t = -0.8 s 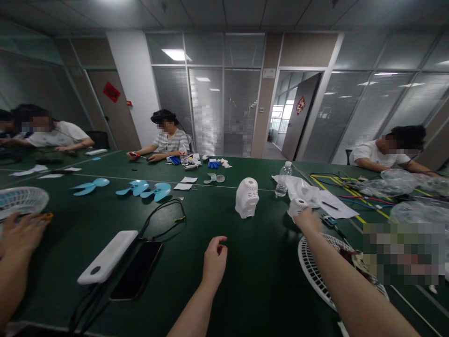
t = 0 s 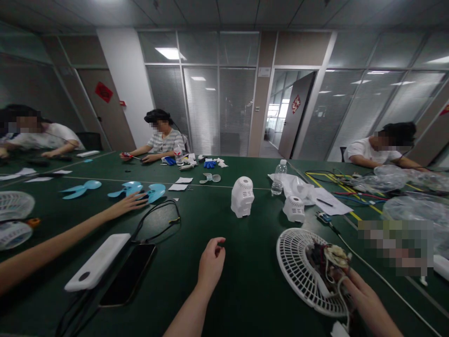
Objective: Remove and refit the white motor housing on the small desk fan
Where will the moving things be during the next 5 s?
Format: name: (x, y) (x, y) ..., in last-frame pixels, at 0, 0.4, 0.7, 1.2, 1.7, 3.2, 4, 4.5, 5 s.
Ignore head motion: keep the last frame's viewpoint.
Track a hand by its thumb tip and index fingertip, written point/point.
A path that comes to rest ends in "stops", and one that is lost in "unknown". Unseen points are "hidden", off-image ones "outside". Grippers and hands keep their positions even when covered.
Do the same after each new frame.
small white desk fan with motor and grille: (316, 268) (251, 248) (247, 245) (247, 245) (244, 248) (261, 251) (301, 258) (336, 265) (336, 265)
white motor housing: (243, 193) (243, 193) (243, 193) (258, 183) (251, 237) (272, 240) (303, 217) (325, 201) (297, 202)
left hand: (223, 247)/(225, 239) (228, 246)/(227, 233) (225, 243)/(222, 229) (225, 243)/(223, 230) (225, 244)/(224, 231) (227, 248)/(230, 238) (227, 248)/(230, 243) stops
right hand: (331, 271)/(323, 260) (266, 244)/(263, 234) (253, 201)/(259, 193) (260, 196)/(271, 185) (252, 255)/(255, 227) (277, 260)/(290, 235) unknown

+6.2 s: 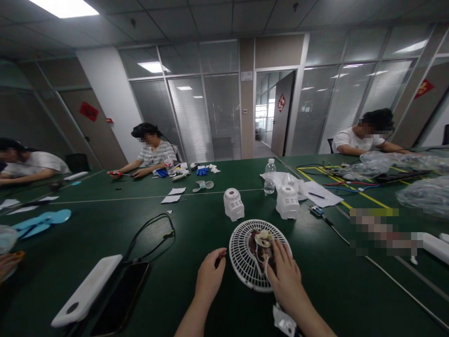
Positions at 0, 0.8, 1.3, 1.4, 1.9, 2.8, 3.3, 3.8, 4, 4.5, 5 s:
small white desk fan with motor and grille: (259, 254) (240, 248) (240, 248) (239, 249) (238, 248) (234, 253) (237, 252) (261, 253) (282, 255) (320, 254) (317, 252)
white motor housing: (234, 203) (231, 201) (232, 200) (232, 200) (253, 198) (238, 236) (242, 240) (275, 239) (299, 241) (340, 241) (321, 196)
left hand: (224, 255)/(226, 248) (214, 249)/(215, 239) (215, 249)/(215, 238) (214, 250)/(215, 239) (213, 250)/(214, 238) (213, 252)/(215, 243) (214, 251)/(215, 245) (223, 260)/(230, 252) stops
right hand: (268, 259)/(271, 239) (233, 207)/(243, 194) (234, 204)/(238, 200) (234, 204)/(238, 200) (251, 211)/(254, 207) (239, 251)/(249, 242) (246, 266)/(259, 239) (277, 258)/(291, 234) (299, 259)/(316, 239) (333, 253)/(373, 243) (315, 212)/(344, 198)

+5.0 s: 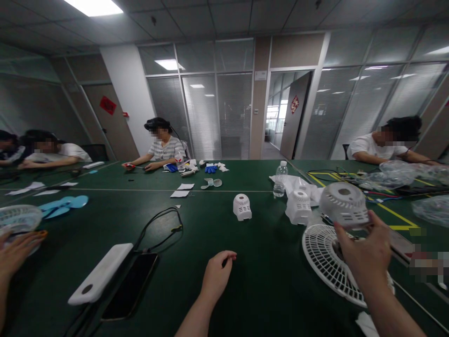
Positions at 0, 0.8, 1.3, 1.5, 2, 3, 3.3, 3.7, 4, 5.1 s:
small white desk fan with motor and grille: (337, 265) (337, 265) (300, 259) (292, 258) (240, 251) (242, 251) (240, 254) (240, 256) (239, 255) (254, 259)
white motor housing: (344, 205) (300, 200) stops
white motor housing: (242, 207) (242, 207) (242, 207) (242, 207) (242, 207) (260, 203) (255, 227) (245, 241) (245, 242) (267, 246)
left hand: (230, 257)/(236, 253) (229, 255)/(234, 253) (232, 257)/(236, 255) (234, 259)/(237, 248) (223, 248)/(217, 234) (225, 248)/(220, 234) (225, 250)/(220, 235) (225, 251)/(221, 235) (225, 251)/(221, 235) (233, 259)/(231, 239)
right hand: (335, 222)/(370, 209) (317, 228)/(337, 209) unknown

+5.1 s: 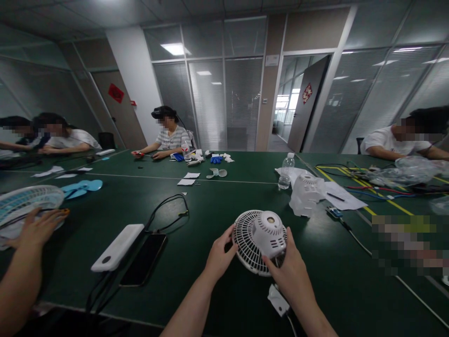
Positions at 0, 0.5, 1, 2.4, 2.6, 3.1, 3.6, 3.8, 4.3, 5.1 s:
small white desk fan with motor and grille: (256, 244) (332, 255) (342, 255) (355, 258) (355, 258) (355, 258) (338, 254) (309, 249) (248, 239) (247, 238)
white motor housing: (269, 234) (354, 248) (362, 249) (317, 179) (321, 179) (310, 184) (307, 181) stops
left hand: (236, 243)/(235, 226) (235, 242)/(237, 237) (237, 243)/(237, 239) (237, 242)/(236, 239) (237, 243)/(236, 240) (236, 242)/(237, 239) (232, 241)/(236, 237) (232, 241)/(236, 237) (229, 236)/(228, 224) (227, 234)/(226, 223)
right hand: (268, 254)/(289, 228) (345, 263)/(381, 252) (362, 264)/(391, 253) (315, 189)/(339, 182) (323, 188)/(339, 182) (310, 198)/(328, 187) (363, 266)/(364, 250) (325, 263)/(326, 245) (253, 252)/(258, 229) (301, 199)/(307, 197)

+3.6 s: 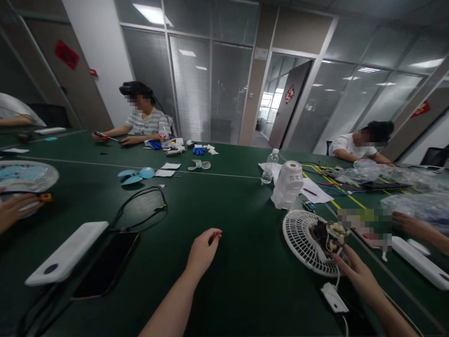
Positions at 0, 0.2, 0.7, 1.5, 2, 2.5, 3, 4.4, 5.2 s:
small white desk fan with motor and grille: (316, 242) (292, 240) (235, 233) (233, 232) (233, 233) (234, 231) (233, 232) (232, 239) (258, 240)
white motor housing: hidden hidden (291, 198) (285, 197) (240, 193) (235, 194) stops
white motor housing: (291, 176) (291, 176) (291, 176) (290, 176) (243, 171) (237, 169) (242, 160) (236, 228) (273, 225)
left hand: (218, 236)/(222, 232) (219, 236)/(222, 231) (215, 231)/(213, 218) (213, 229)/(212, 217) (212, 230)/(212, 217) (212, 230)/(212, 217) (212, 230)/(211, 217) (209, 235)/(210, 224) (219, 237)/(221, 231)
right hand: (336, 252)/(336, 238) (305, 252)/(306, 235) (241, 246)/(246, 223) (285, 193)/(290, 191) (243, 190)/(247, 188) (239, 177)/(251, 166) (240, 171)/(254, 159) (278, 266)/(279, 244) (278, 245)/(289, 224)

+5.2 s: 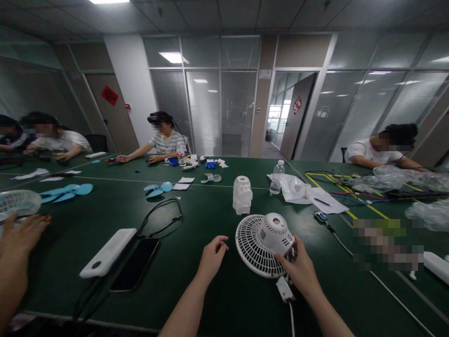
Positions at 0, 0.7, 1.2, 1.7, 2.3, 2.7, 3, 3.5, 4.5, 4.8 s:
small white desk fan with motor and grille: (262, 247) (300, 247) (329, 247) (329, 247) (329, 247) (301, 245) (260, 236) (240, 234) stops
white motor housing: (276, 233) (314, 222) (348, 213) (296, 196) (292, 203) stops
left hand: (226, 242)/(228, 238) (227, 244)/(231, 239) (227, 243)/(231, 239) (226, 242)/(230, 238) (226, 242)/(230, 238) (227, 243)/(231, 237) (231, 243)/(231, 229) (224, 237)/(224, 224) stops

